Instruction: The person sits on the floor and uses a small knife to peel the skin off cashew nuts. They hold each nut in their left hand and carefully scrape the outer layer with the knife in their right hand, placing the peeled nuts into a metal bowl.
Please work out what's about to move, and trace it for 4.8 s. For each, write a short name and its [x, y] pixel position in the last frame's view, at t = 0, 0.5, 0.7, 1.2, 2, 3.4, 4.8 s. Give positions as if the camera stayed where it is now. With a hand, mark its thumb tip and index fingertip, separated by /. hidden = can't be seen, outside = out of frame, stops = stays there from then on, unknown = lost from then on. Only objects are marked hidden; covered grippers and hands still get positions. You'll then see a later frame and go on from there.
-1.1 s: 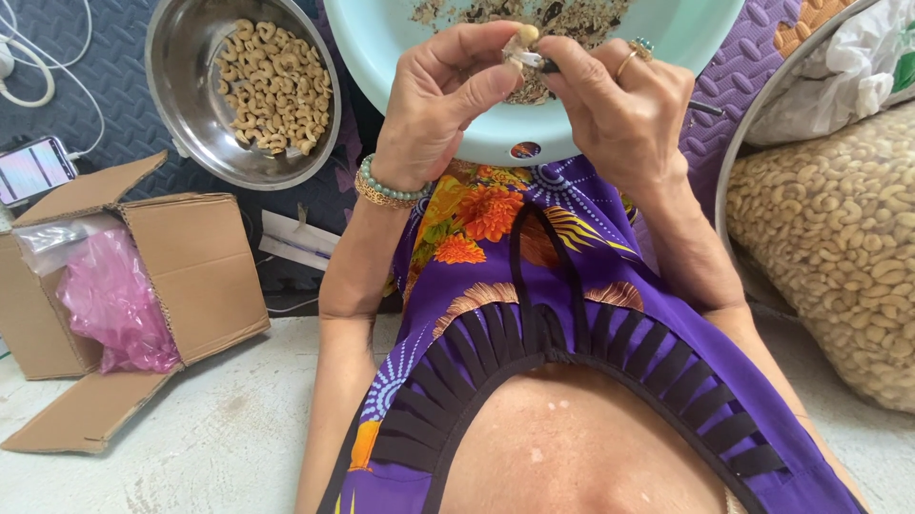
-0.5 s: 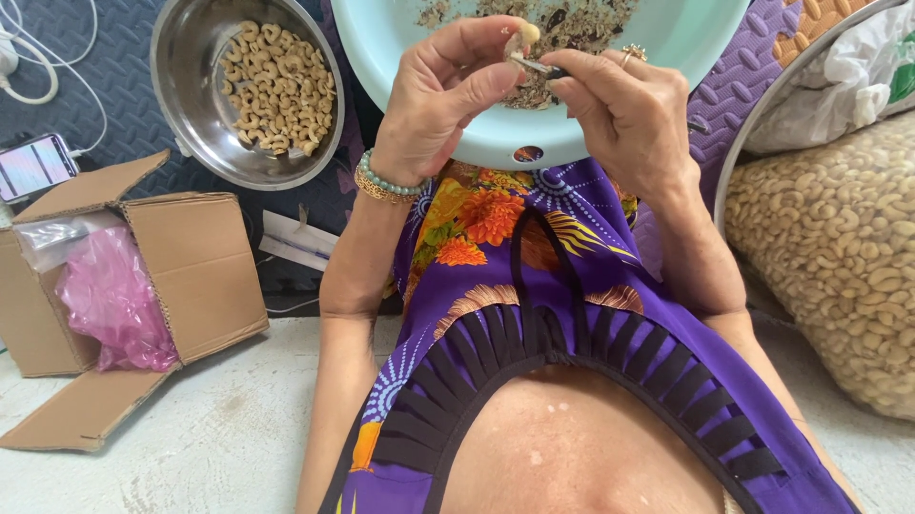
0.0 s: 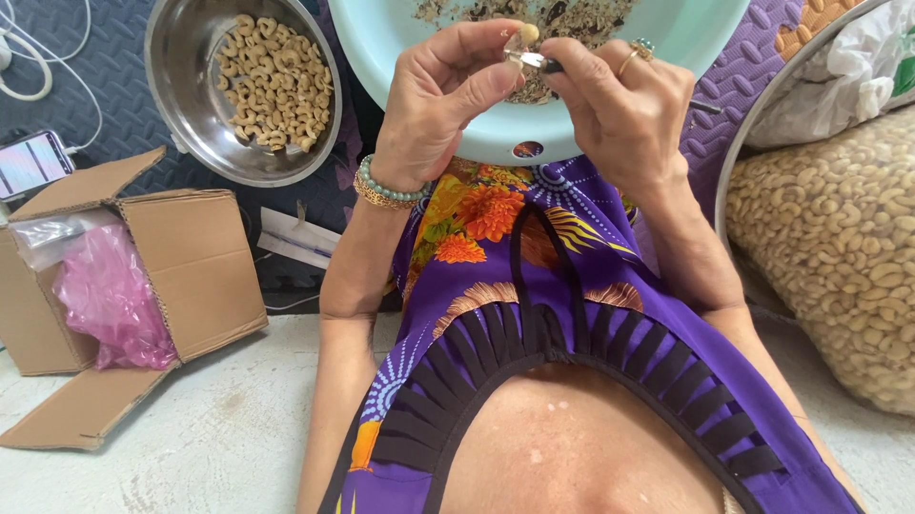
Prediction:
small dark-handled knife: [548, 64] [565, 49] [566, 47] [579, 44] [577, 41] [564, 49] [572, 52]
cashew nut: [520, 40] [519, 32] [521, 32] [536, 31] [529, 34] [532, 20] [522, 49]
left hand: [512, 75]/[516, 32] [511, 66]/[514, 25] [513, 63]/[518, 21] [528, 65]/[530, 25] [526, 61]/[527, 24] [524, 58]/[529, 9] [525, 80]/[525, 37]
right hand: [550, 69]/[552, 41] [571, 54]/[566, 33] [571, 52]/[566, 31] [582, 51]/[584, 24] [581, 51]/[585, 19] [571, 55]/[571, 27] [571, 60]/[576, 36]

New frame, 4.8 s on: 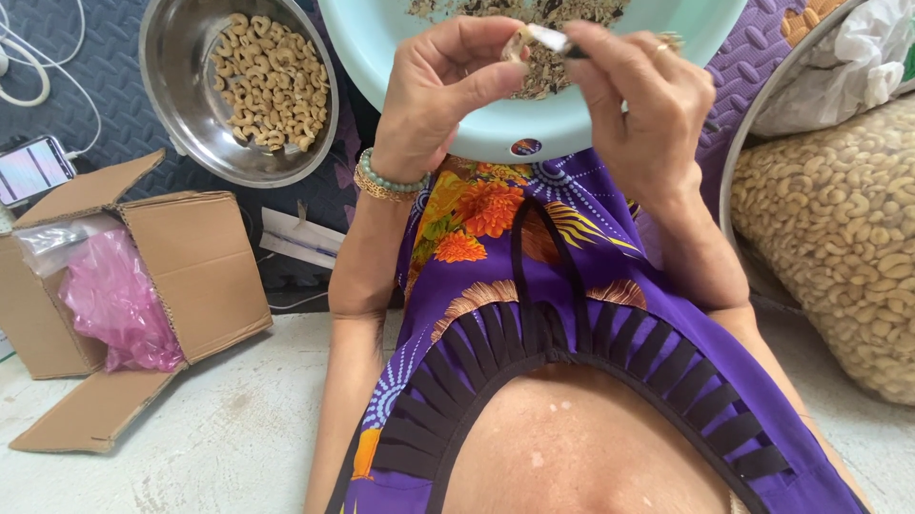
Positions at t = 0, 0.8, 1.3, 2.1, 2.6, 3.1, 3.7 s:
small dark-handled knife: [568, 47] [556, 64] [565, 59] [554, 74] stops
cashew nut: [516, 46] [535, 60] [517, 46] [515, 50] [515, 54] [514, 46] [522, 56]
left hand: [519, 78]/[519, 33] [536, 89]/[536, 39] [520, 77]/[522, 28] [516, 77]/[512, 35] [515, 82]/[511, 32] [517, 72]/[513, 19] [519, 81]/[524, 35]
right hand: [567, 55]/[571, 31] [562, 66]/[547, 49] [572, 65]/[557, 45] [559, 79]/[551, 55] [559, 70]/[551, 48] stops

